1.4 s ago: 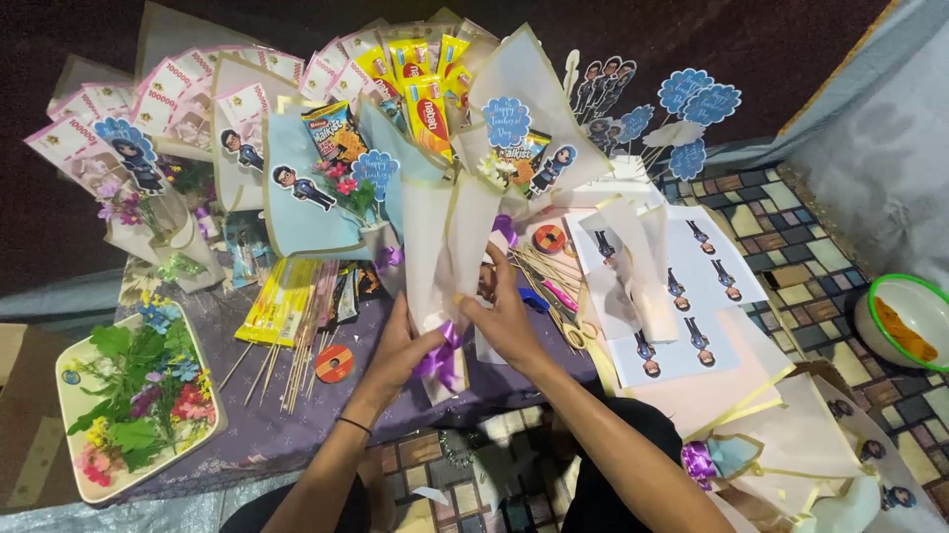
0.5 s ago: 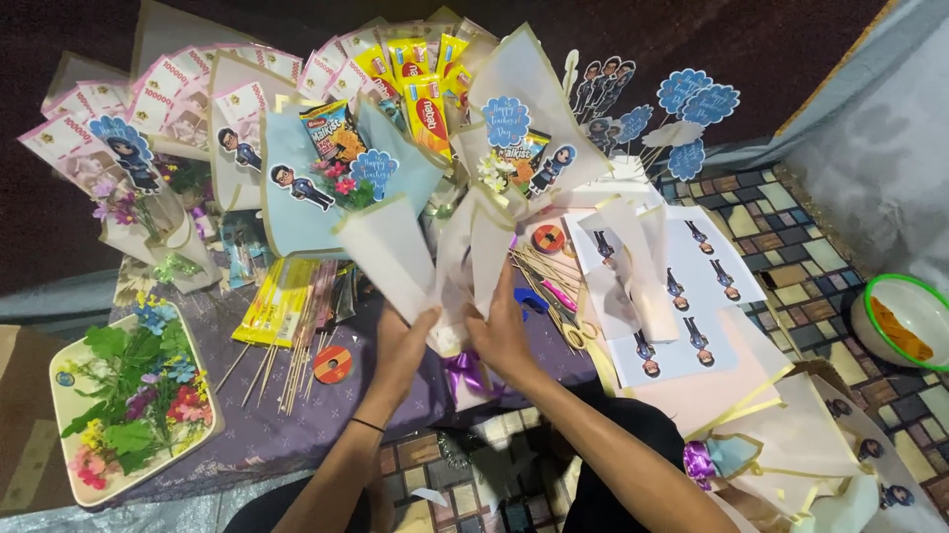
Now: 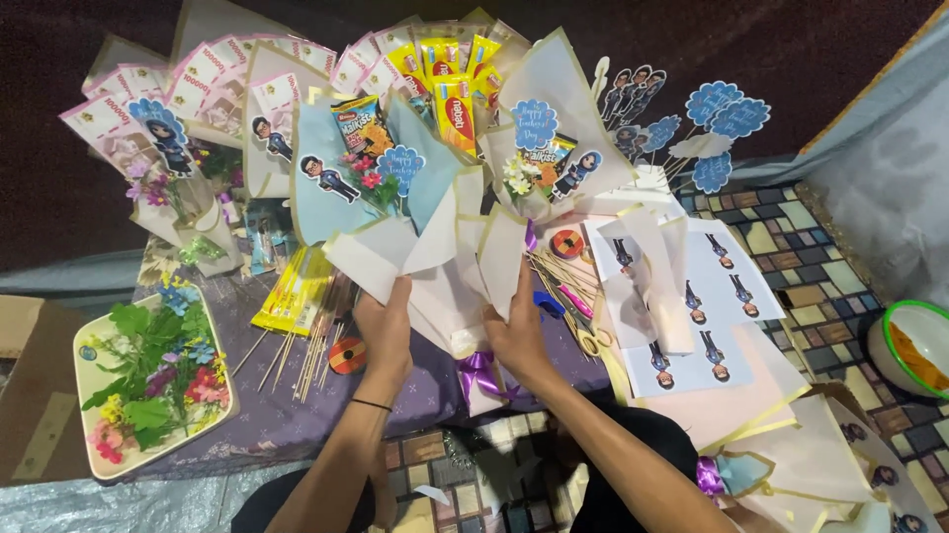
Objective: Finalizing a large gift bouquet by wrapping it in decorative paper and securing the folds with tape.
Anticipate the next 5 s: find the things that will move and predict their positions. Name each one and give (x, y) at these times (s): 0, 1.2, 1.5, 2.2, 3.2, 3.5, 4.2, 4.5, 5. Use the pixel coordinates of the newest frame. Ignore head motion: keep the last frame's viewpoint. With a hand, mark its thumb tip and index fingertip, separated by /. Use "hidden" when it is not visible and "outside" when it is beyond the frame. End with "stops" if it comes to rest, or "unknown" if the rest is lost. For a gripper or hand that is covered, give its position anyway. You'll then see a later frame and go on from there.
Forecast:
white paper bouquet wrap with purple ribbon: (452, 296) (453, 326) (452, 331) (477, 337) (475, 327) (474, 324) (454, 328) (466, 322) (423, 284)
left hand: (413, 280)/(394, 269) (389, 259)/(396, 261) (425, 266)/(424, 265) (438, 265)/(439, 269) (477, 301)/(438, 257) (463, 286)/(451, 270) (425, 253)/(414, 262) (450, 310)/(449, 284) (407, 258)/(401, 247)
right hand: (488, 316)/(520, 254) (450, 353)/(457, 284) (451, 293)/(439, 270) (472, 269)/(466, 263) (516, 247)/(514, 256) (501, 245)/(498, 257) (475, 265)/(478, 271) (496, 250)/(494, 252) (459, 334)/(482, 265)

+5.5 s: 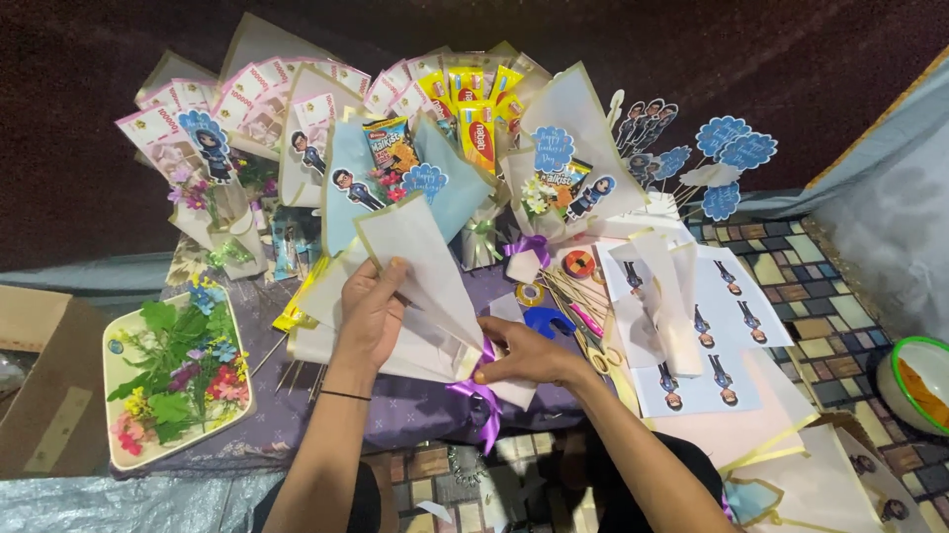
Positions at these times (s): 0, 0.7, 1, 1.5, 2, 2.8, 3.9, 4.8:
white paper bouquet wrap with purple ribbon: (420, 311) (422, 305) (418, 307) (411, 309) (401, 321) (378, 320) (350, 317) (403, 314)
left hand: (401, 260)/(400, 253) (348, 258)/(339, 270) (380, 268)/(362, 258) (361, 260)/(369, 273) (372, 253)/(384, 269) (367, 250)/(379, 263) (303, 247)/(322, 257) (377, 251)/(381, 255)
right hand: (476, 377)/(470, 326) (497, 354)/(504, 286) (505, 346)/(506, 282) (482, 351)/(494, 293) (426, 396)/(453, 311) (422, 410)/(450, 305) (434, 420)/(436, 329) (454, 298)/(441, 254)

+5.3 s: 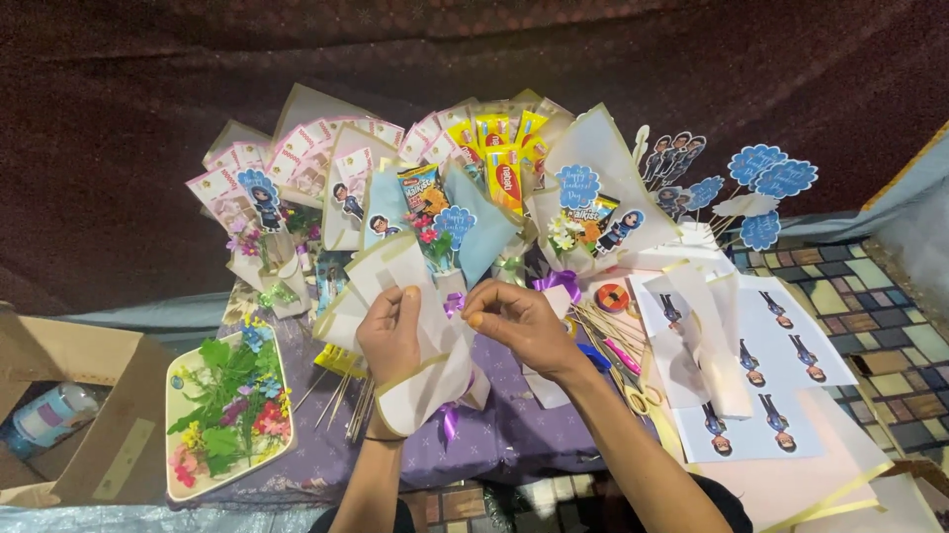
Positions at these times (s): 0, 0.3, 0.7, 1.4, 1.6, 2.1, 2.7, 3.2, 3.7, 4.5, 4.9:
white paper bouquet wrap with purple ribbon: (433, 343) (443, 347) (465, 354) (461, 359) (464, 358) (468, 358) (464, 370) (465, 369) (468, 370) (478, 363) (498, 351)
left hand: (413, 290)/(417, 293) (434, 299)/(436, 303) (456, 323)/(459, 328) (453, 311)/(459, 322) (453, 319)/(457, 322) (452, 319)/(457, 328) (473, 341)/(468, 336) (468, 341)/(465, 326) (461, 334)/(454, 323) (469, 332)/(474, 306) (494, 333)/(516, 310)
right hand: (469, 320)/(466, 317) (474, 305)/(472, 305) (475, 298)/(474, 297) (467, 308)/(461, 305) (472, 303)/(467, 299) (480, 294)/(475, 291) (467, 314)/(462, 312) (469, 314)/(464, 308) (470, 311)/(468, 307) (482, 297)/(472, 302) (515, 294)/(522, 302)

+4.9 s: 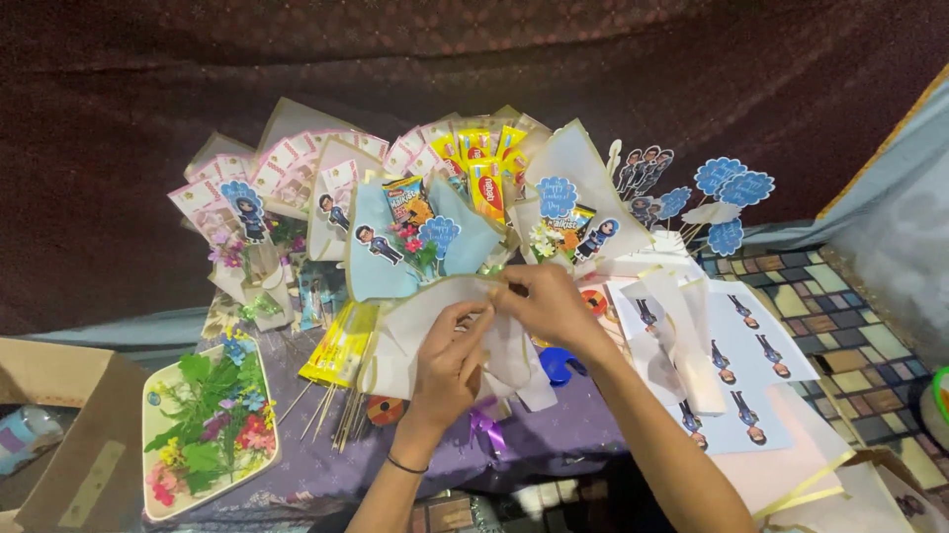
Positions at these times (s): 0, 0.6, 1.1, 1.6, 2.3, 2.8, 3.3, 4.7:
white paper bouquet wrap with purple ribbon: (482, 348) (483, 314) (496, 310) (503, 307) (515, 316) (522, 347) (500, 333) (392, 281)
left hand: (477, 331)/(497, 307) (492, 342)/(384, 291) (509, 366)/(470, 332) (512, 368)/(476, 340) (498, 385)/(464, 346) (469, 392)/(466, 351) (457, 354)/(451, 345) (404, 337)/(403, 325)
right hand: (496, 293)/(503, 301) (530, 264)/(522, 263) (538, 272)/(549, 239) (544, 286)/(551, 272) (587, 282)/(578, 262) (571, 311)/(569, 306) (591, 292)/(578, 297) (484, 370)/(490, 333)

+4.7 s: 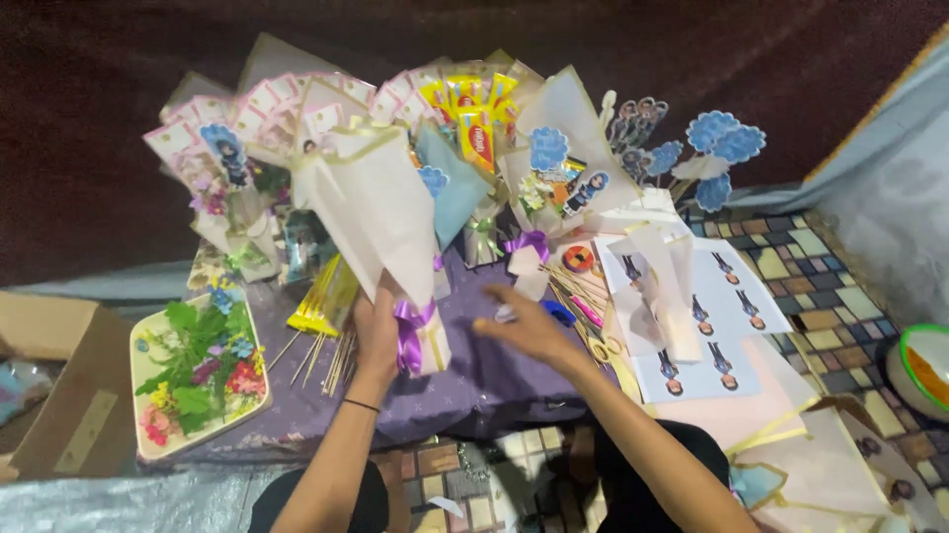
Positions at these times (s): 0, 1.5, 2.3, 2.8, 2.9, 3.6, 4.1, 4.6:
white paper bouquet wrap with purple ribbon: (385, 237) (447, 198) (451, 277) (464, 274) (463, 284) (470, 277) (479, 280) (484, 255)
left hand: (398, 293)/(396, 283) (355, 316)/(342, 241) (442, 215)/(446, 185) (454, 216)/(463, 190) (453, 220)/(462, 190) (486, 220)/(467, 213) (482, 216)/(475, 226) (476, 221)/(466, 186)
right hand: (476, 328)/(483, 293) (451, 286)/(453, 246) (477, 342)/(476, 282) (464, 254)/(487, 190) (459, 259)/(488, 199) (490, 248)/(490, 213) (493, 247)/(492, 208) (515, 230)/(506, 212)

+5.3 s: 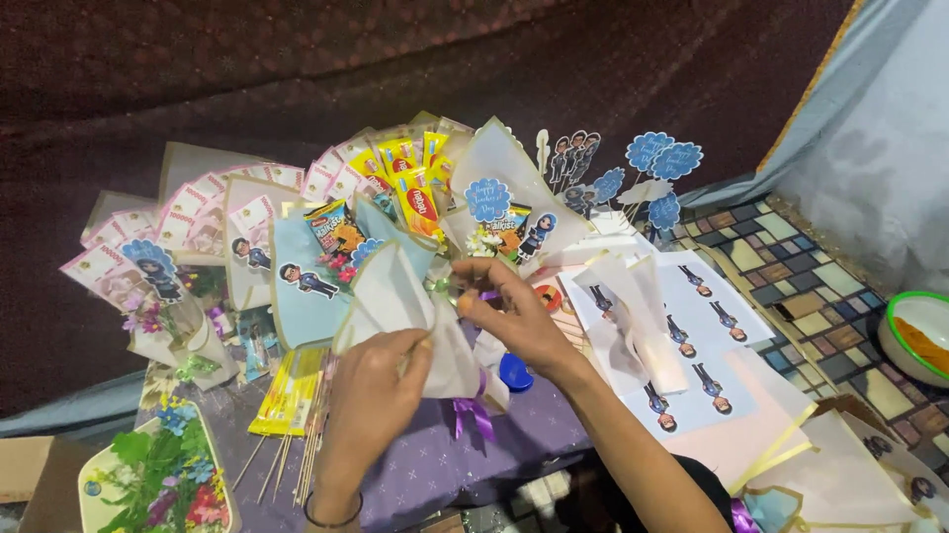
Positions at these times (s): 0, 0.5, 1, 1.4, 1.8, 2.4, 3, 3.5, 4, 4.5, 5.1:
white paper bouquet wrap with purple ribbon: (423, 333) (400, 367) (410, 320) (443, 302) (470, 315) (475, 324) (484, 339) (497, 339) (500, 336) (498, 329) (493, 325)
left hand: (423, 351)/(425, 337) (362, 327)/(362, 317) (359, 345)/(342, 372) (358, 357)/(367, 369) (348, 363)/(368, 373) (357, 349)/(362, 335) (336, 343)/(374, 354) (395, 389)/(410, 372) (370, 359)/(387, 371) (393, 366)/(401, 359) (387, 360)/(391, 353)
right hand: (459, 306)/(452, 270) (484, 410)/(457, 336) (504, 349)/(497, 301) (532, 301)/(531, 271) (558, 294)/(548, 271) (556, 294)/(547, 274) (574, 278)/(569, 274) (558, 280)/(565, 266) (561, 278)/(566, 263) (570, 279)/(563, 262) (568, 278)/(558, 256)

